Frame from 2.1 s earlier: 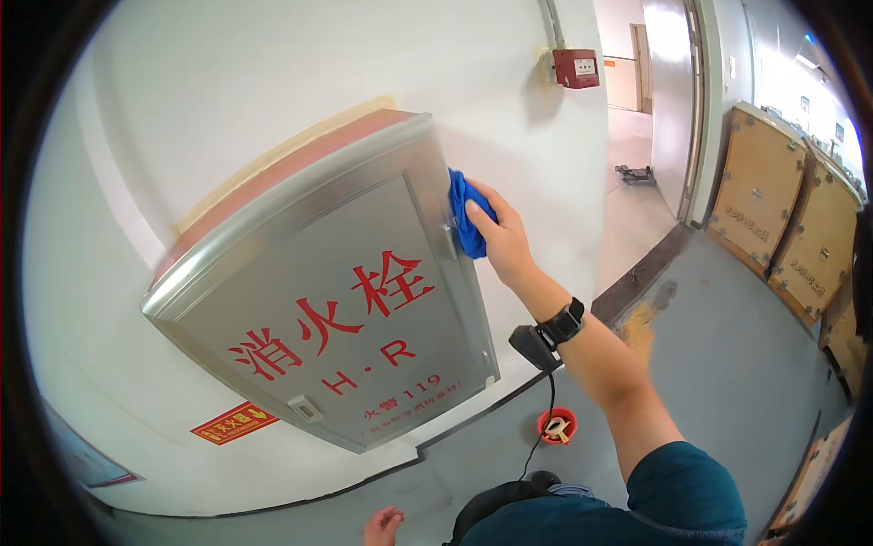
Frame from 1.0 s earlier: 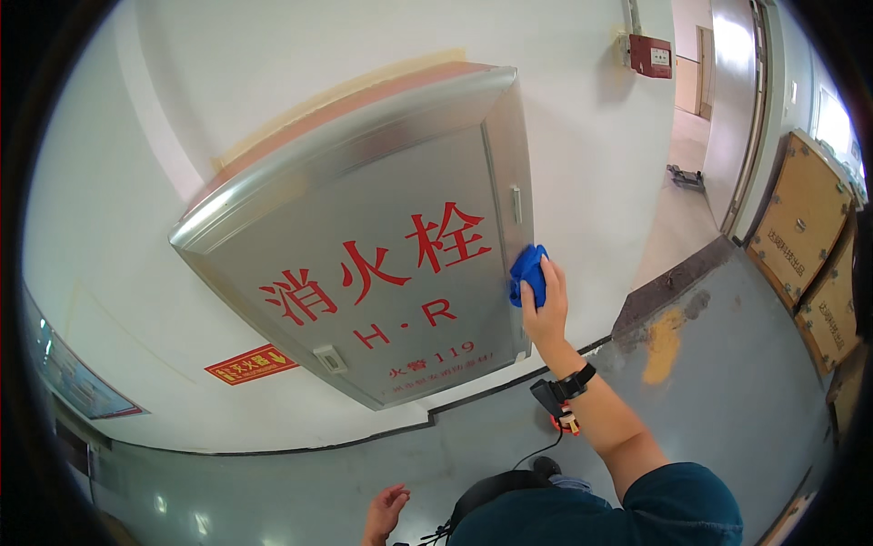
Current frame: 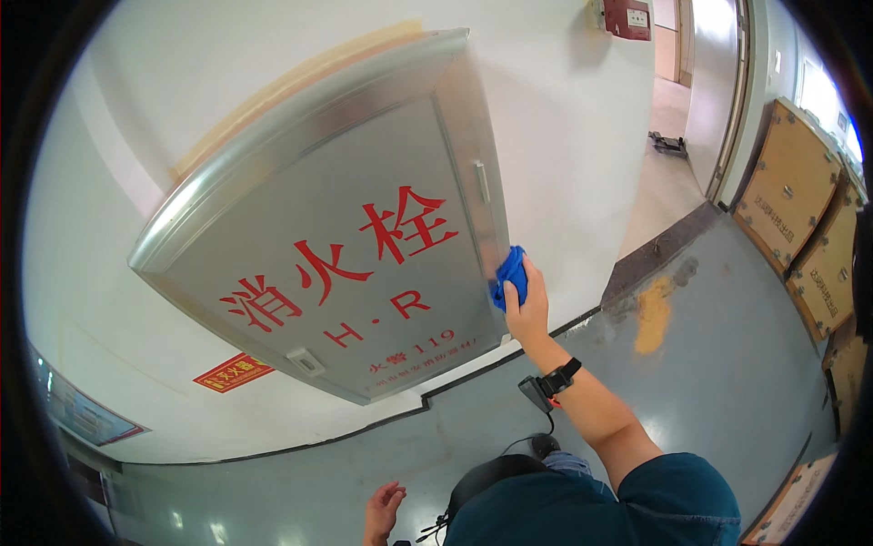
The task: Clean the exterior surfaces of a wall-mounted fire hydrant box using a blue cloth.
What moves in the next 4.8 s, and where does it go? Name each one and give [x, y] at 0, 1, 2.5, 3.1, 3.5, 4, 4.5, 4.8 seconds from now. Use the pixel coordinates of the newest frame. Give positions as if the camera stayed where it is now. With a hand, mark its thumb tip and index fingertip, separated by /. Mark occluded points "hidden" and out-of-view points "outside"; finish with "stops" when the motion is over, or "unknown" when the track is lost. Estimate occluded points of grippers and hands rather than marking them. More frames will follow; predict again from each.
blue cloth: [509, 278] [507, 346] [511, 343] [451, 376] [414, 391] [470, 358] [415, 386] [386, 397]
left hand: [399, 493]/[397, 483] [396, 504]/[393, 495] [402, 509]/[399, 500] [392, 521]/[389, 513] [388, 527]/[385, 519] [402, 509]/[400, 500] [399, 530]/[395, 522] [393, 537]/[390, 529]
right hand: [509, 283]/[524, 256] [517, 332]/[510, 335] [516, 331]/[519, 333] [455, 367]/[466, 368] [420, 379]/[419, 382] [476, 348]/[475, 350] [421, 375]/[418, 377] [389, 387]/[387, 389]

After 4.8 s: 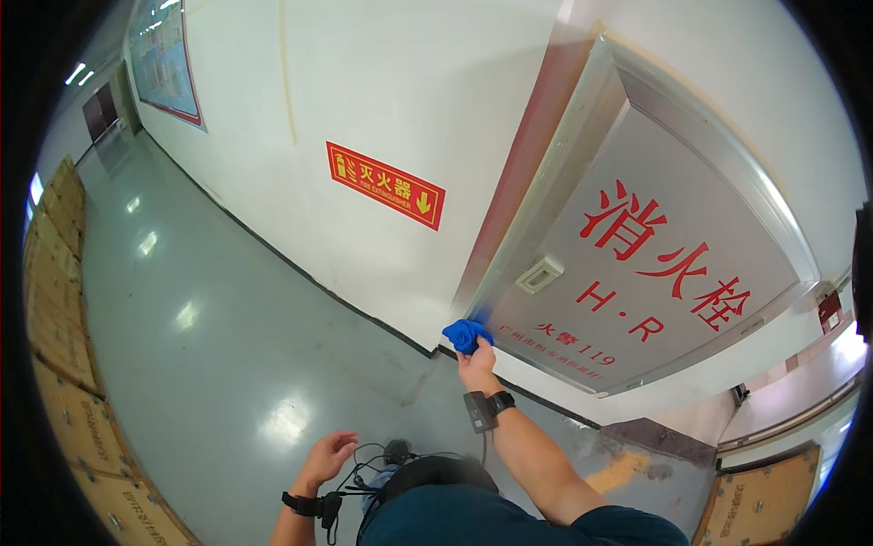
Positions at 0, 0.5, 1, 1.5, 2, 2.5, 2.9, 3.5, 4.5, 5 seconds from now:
blue cloth: [467, 336] [481, 332] [578, 328] [558, 291] [596, 282] [539, 318] [556, 247] [564, 245] [619, 152] [584, 115]
left hand: [355, 446]/[355, 435] [365, 435]/[366, 424] [385, 427]/[386, 416] [381, 433]/[382, 422] [381, 435]/[381, 424] [380, 434]/[381, 422] [382, 434]/[384, 422] [381, 432]/[382, 422] [381, 435]/[382, 424] [374, 436]/[376, 426]
right hand: [480, 333]/[474, 331] [498, 333]/[489, 327] [578, 331]/[602, 317] [554, 310]/[548, 290] [581, 303]/[575, 283] [536, 336]/[521, 319] [550, 275]/[532, 253] [558, 280]/[534, 261] [612, 186]/[594, 154] [585, 151]/[558, 112]

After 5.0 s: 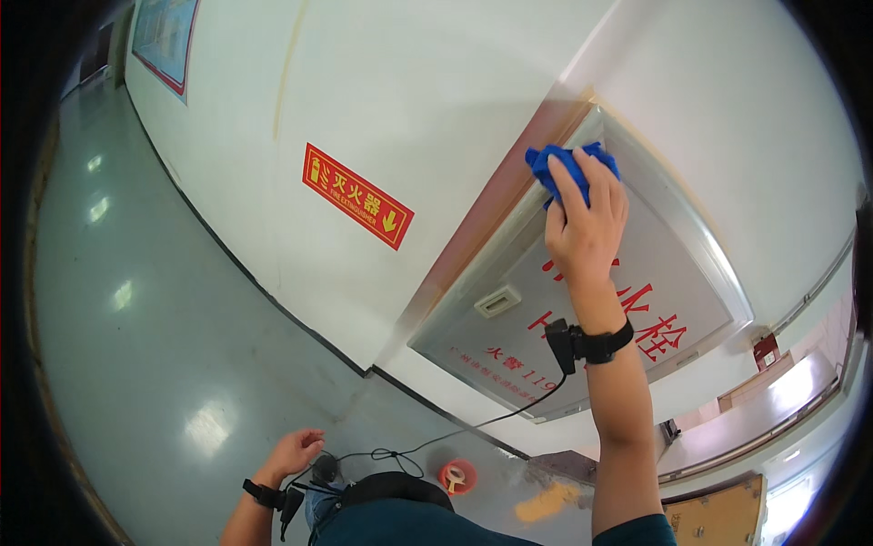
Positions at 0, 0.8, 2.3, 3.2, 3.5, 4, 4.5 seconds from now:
blue cloth: [572, 171] [461, 292] [487, 381] [451, 357] [468, 370] [493, 384] [458, 350]
right hand: [565, 199]/[552, 165] [451, 313]/[438, 296] [474, 397]/[468, 387] [437, 375]/[433, 366] [455, 388]/[451, 379] [480, 401]/[474, 389] [444, 373]/[436, 360]

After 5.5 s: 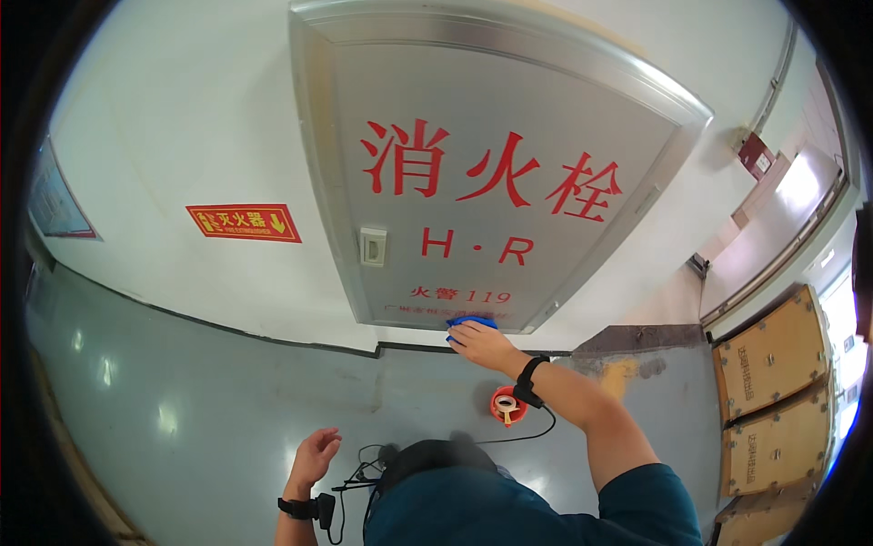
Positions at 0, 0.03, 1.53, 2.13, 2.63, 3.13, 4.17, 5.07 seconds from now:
blue cloth: [471, 328] [473, 328] [480, 326] [479, 327] [493, 335] [602, 282] [560, 311] [568, 300]
right hand: [465, 348]/[455, 340] [468, 348]/[457, 340] [474, 348]/[466, 341] [473, 349]/[463, 341] [486, 357]/[473, 346] [598, 299]/[612, 277] [566, 304]/[578, 294] [573, 298]/[587, 286]

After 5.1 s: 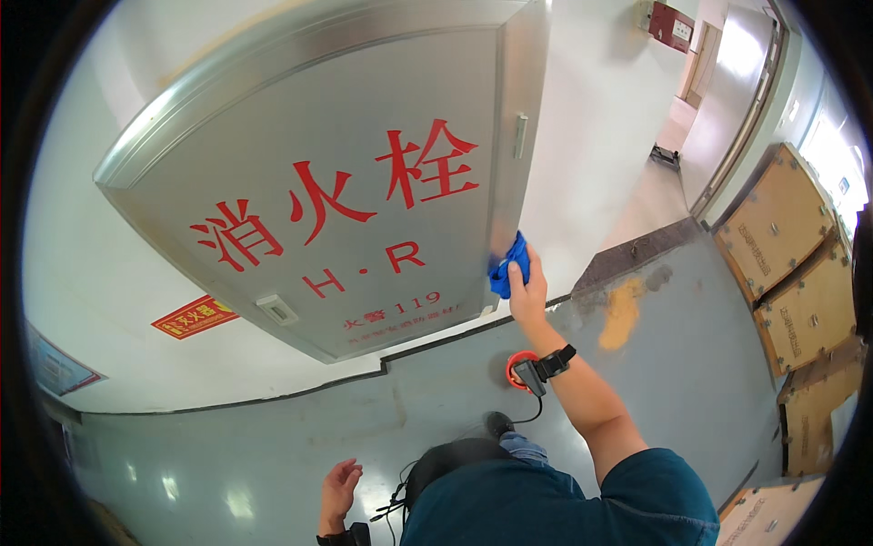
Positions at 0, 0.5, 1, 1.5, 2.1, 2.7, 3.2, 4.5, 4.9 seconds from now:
blue cloth: [510, 266] [519, 310] [489, 316] [493, 309] [544, 250] [513, 257] [511, 317] [548, 234] [518, 222]
right hand: [513, 263]/[527, 243] [522, 302]/[530, 295] [497, 307]/[492, 304] [504, 301]/[499, 299] [553, 244]/[561, 233] [519, 248]/[520, 234] [516, 308]/[513, 304] [560, 231]/[561, 217] [527, 209]/[521, 199]

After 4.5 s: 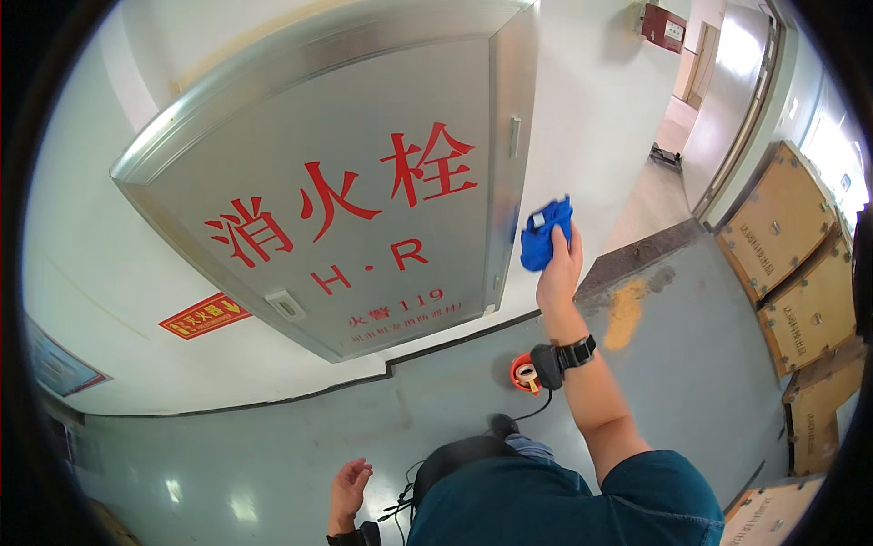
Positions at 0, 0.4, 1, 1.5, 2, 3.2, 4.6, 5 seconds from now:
blue cloth: [546, 233] [517, 221] [529, 225] [537, 249] [425, 195] [198, 251] [423, 102] [304, 139]
left hand: [366, 471]/[364, 461] [366, 475]/[364, 465] [365, 472]/[363, 463] [369, 473]/[366, 464] [366, 470]/[364, 460] [348, 472]/[346, 462] [352, 461]/[349, 450] [358, 459]/[357, 450]
right hand: [558, 230]/[559, 216] [525, 209]/[520, 200] [537, 218]/[532, 207] [545, 243]/[555, 228] [426, 217]/[410, 198] [222, 262]/[189, 270] [410, 131]/[387, 94] [312, 178]/[278, 151]

